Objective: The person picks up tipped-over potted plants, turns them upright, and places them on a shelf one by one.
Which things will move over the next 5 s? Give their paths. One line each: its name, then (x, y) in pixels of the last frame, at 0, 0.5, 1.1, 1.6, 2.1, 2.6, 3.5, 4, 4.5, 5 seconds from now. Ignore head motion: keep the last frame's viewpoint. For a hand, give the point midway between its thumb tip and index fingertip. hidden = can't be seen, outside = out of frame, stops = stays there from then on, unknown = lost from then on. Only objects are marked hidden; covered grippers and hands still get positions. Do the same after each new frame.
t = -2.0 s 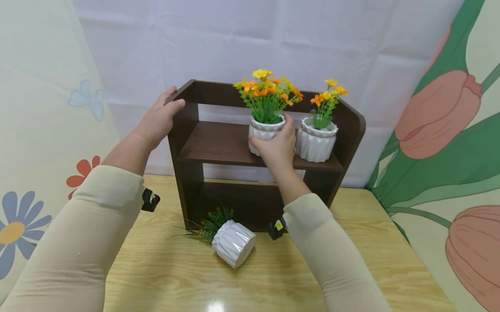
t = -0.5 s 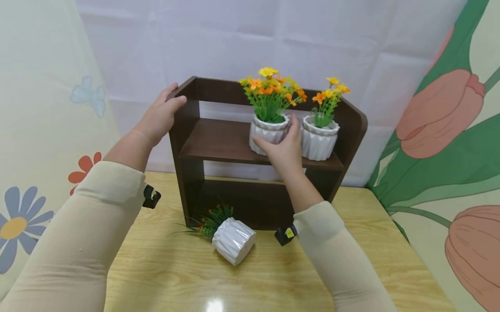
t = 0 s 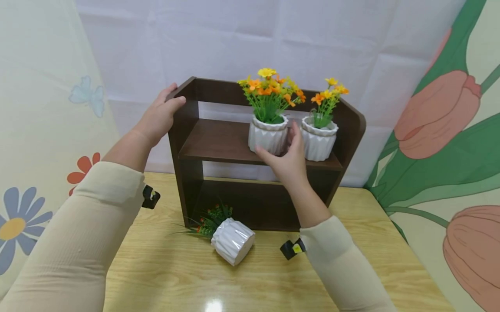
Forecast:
right hand: (268, 134) (266, 147) (252, 164) (239, 182) (228, 203) (221, 217) (215, 228) (213, 232) stops

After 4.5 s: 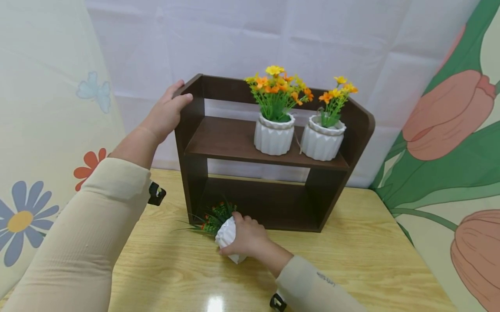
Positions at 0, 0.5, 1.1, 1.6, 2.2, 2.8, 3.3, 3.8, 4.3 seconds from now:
white pot with long green leaves and small red flowers: (225, 232) (226, 232) (230, 234) (236, 236) (241, 237) (246, 239) (254, 240) (256, 240) (258, 241)
right hand: (218, 232) (219, 232) (224, 234) (232, 238) (238, 240) (244, 242) (250, 243) stops

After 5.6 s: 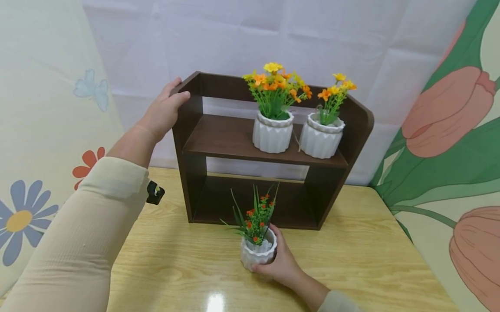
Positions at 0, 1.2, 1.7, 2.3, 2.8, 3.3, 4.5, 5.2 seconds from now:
white pot with long green leaves and small red flowers: (258, 242) (249, 216) (240, 186) (228, 150) (224, 125) (222, 113) stops
right hand: (251, 245) (242, 217) (234, 188) (223, 149) (218, 126) (216, 115) stops

